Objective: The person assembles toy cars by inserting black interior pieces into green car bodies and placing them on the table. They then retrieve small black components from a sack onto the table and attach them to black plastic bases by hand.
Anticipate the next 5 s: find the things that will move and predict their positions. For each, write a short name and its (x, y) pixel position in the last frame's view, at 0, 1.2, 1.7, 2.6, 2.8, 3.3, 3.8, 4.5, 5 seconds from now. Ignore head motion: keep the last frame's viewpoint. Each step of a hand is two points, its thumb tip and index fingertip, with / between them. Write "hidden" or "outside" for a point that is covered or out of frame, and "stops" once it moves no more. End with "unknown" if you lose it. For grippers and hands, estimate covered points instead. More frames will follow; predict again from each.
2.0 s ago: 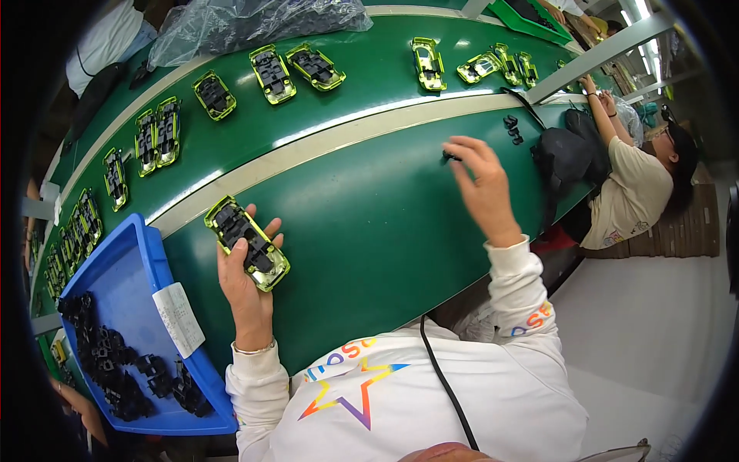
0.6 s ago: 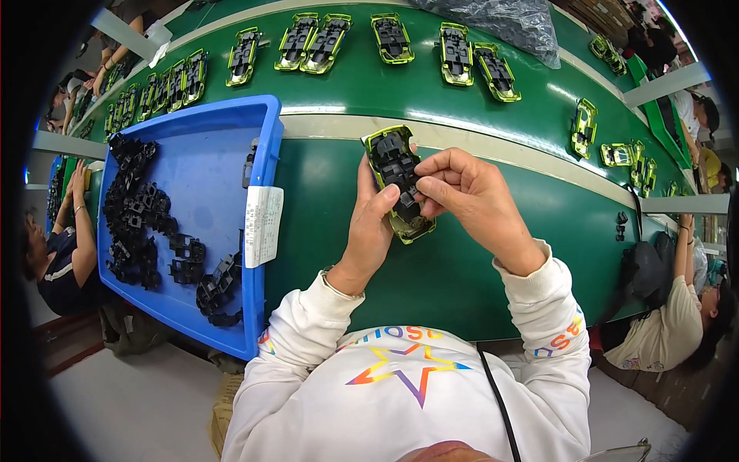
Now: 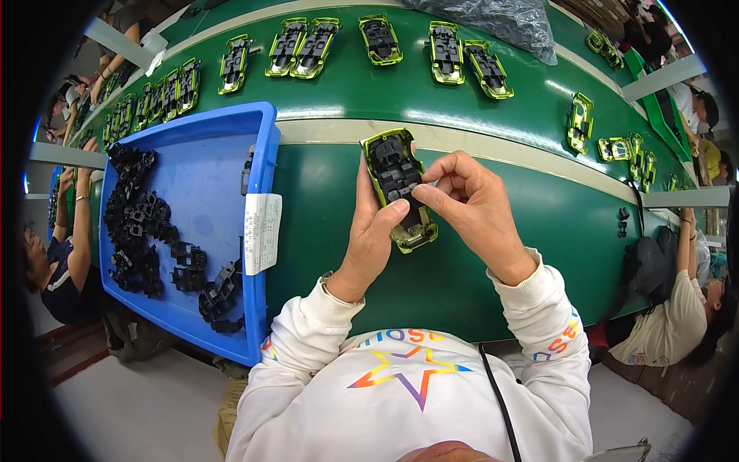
green toy car body: (400, 188) (496, 104) (525, 83) (517, 77) stops
left hand: (402, 201)/(388, 144) (410, 167)/(393, 135) (412, 167)/(409, 137) (567, 309)/(580, 302) (532, 380)/(546, 382) (550, 362)/(556, 358) (505, 407)/(501, 400) (506, 379)/(510, 366) (507, 366)/(505, 357)
right hand: (421, 191)/(424, 182) (504, 126)/(497, 114) (524, 100)/(532, 95) (604, 295)/(612, 286) (607, 295)/(611, 288) (547, 375)/(549, 371) (501, 375)/(510, 382) (500, 377)/(499, 380) (505, 378)/(499, 372)

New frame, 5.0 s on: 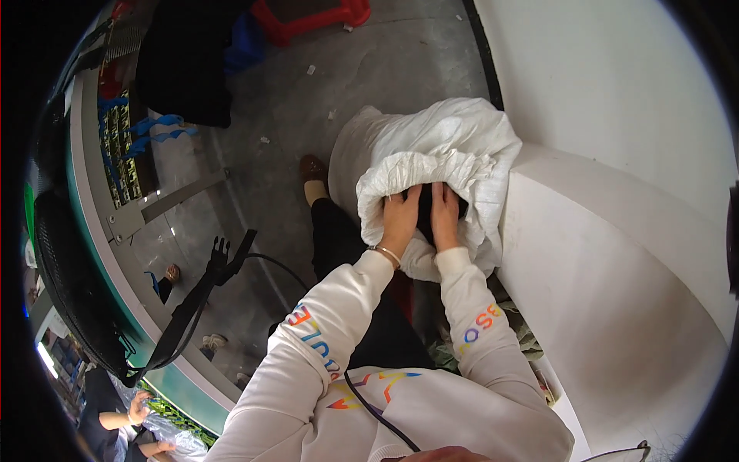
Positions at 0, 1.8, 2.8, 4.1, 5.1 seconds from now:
handful of small black components: (425, 208) (145, 407) (140, 340) (144, 316) (121, 312)
left hand: (414, 182)/(404, 173) (140, 412)/(136, 405) (110, 334)/(97, 316) (92, 299)/(83, 286) (139, 317)/(104, 326)
right hand: (437, 179)/(435, 175) (130, 404)/(131, 397) (126, 345)/(111, 341) (103, 347)/(69, 354) (78, 292)/(41, 251)

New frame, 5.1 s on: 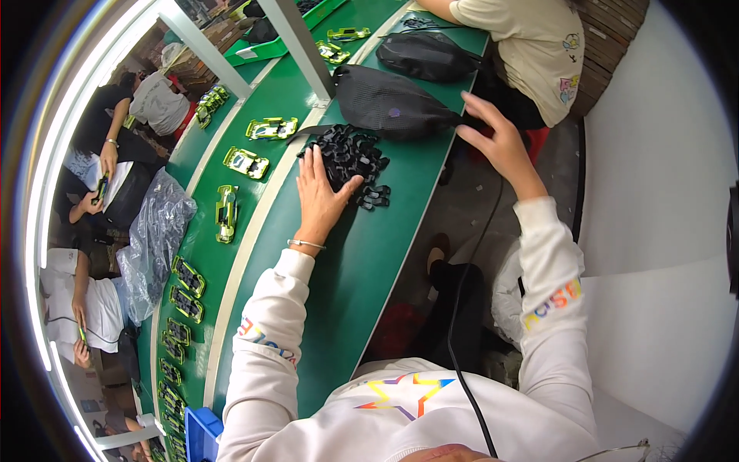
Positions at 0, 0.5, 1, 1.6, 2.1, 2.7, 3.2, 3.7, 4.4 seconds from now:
handful of small black components: hidden hidden hidden hidden (507, 293) (507, 300) (550, 307) (575, 280) (325, 175)
left hand: (359, 180)/(314, 146) (502, 250)/(516, 221) (518, 298)/(508, 289) (524, 278)/(526, 260) (507, 282)/(512, 278) (519, 279)/(510, 281) (557, 301)/(556, 295) (581, 285)/(581, 276) (314, 168)/(312, 162)
right hand: (460, 132)/(465, 98) (533, 300)/(532, 294) (519, 300)/(529, 289) (526, 269)/(528, 264) (518, 281)/(516, 283) (525, 284)/(517, 278) (568, 306)/(560, 292) (595, 287)/(584, 264) (331, 154)/(318, 154)

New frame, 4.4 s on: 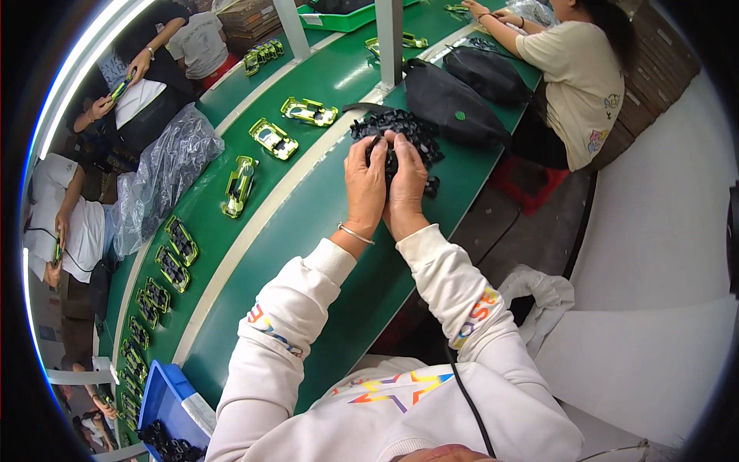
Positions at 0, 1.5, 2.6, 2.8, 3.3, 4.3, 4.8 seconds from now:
handful of small black components: hidden hidden hidden (487, 319) (499, 319) (559, 316) (600, 284)
left hand: (381, 145)/(377, 139) (524, 307)/(522, 306) (507, 293)/(508, 291) (502, 303)/(506, 300) (526, 302)/(514, 295) (570, 321)/(576, 298) (600, 300)/(608, 268)
right hand: (403, 138)/(388, 134) (520, 313)/(517, 306) (509, 299)/(506, 303) (507, 304)/(504, 304) (522, 306)/(510, 304) (576, 319)/(570, 307) (611, 292)/(604, 270)

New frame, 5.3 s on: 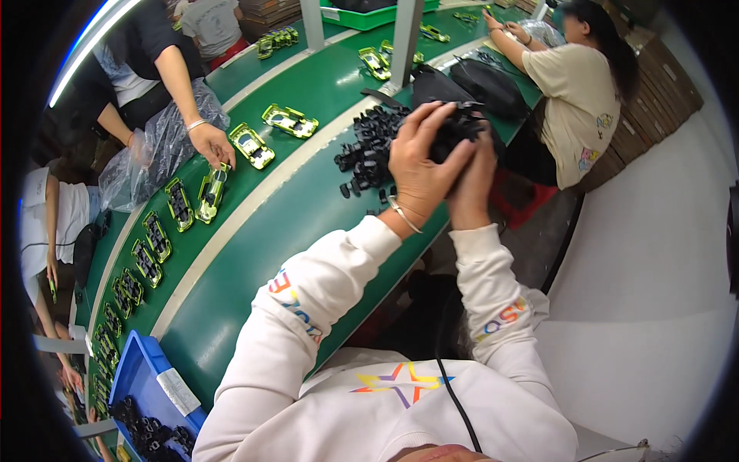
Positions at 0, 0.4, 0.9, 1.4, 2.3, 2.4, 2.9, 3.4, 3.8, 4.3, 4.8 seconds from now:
handful of small black components: (457, 129) (392, 123) (388, 135) (386, 141) hidden hidden hidden hidden hidden hidden hidden
handful of small black components: hidden hidden hidden hidden hidden hidden hidden hidden (485, 317) (507, 312) (533, 315)
left hand: (470, 147)/(453, 110) (403, 129)/(383, 105) (369, 137)/(359, 110) (353, 111)/(351, 104) (456, 189)/(463, 171) (501, 240)/(509, 229) (434, 277)/(436, 283) (487, 318)/(485, 311) (486, 312)/(479, 309) (507, 318)/(505, 317) (527, 328)/(529, 322)
right hand: (483, 131)/(467, 116) (416, 108)/(406, 102) (406, 108)/(409, 99) (414, 104)/(413, 94) (527, 240)/(522, 232) (519, 291)/(516, 286) (486, 310)/(492, 312) (480, 310)/(487, 312) (490, 311)/(480, 310) (514, 319)/(510, 314) unknown

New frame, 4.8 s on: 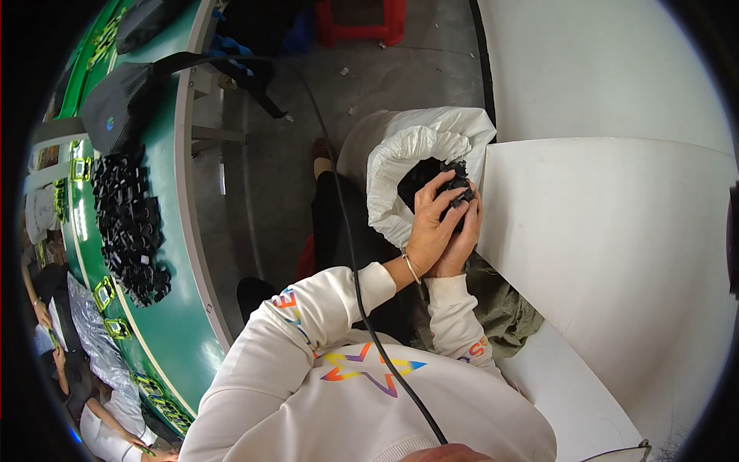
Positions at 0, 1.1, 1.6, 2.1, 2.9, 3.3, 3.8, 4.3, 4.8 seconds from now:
handful of small black components: (456, 187) (263, 285) (125, 328) (90, 308) (115, 315) (115, 315) hidden hidden hidden
left hand: (460, 208)/(460, 193) (279, 270)/(271, 256) (149, 287)/(130, 276) (106, 284)/(96, 272) (211, 315)/(155, 294) (198, 261)/(174, 235) (208, 375)/(176, 366) outside outside

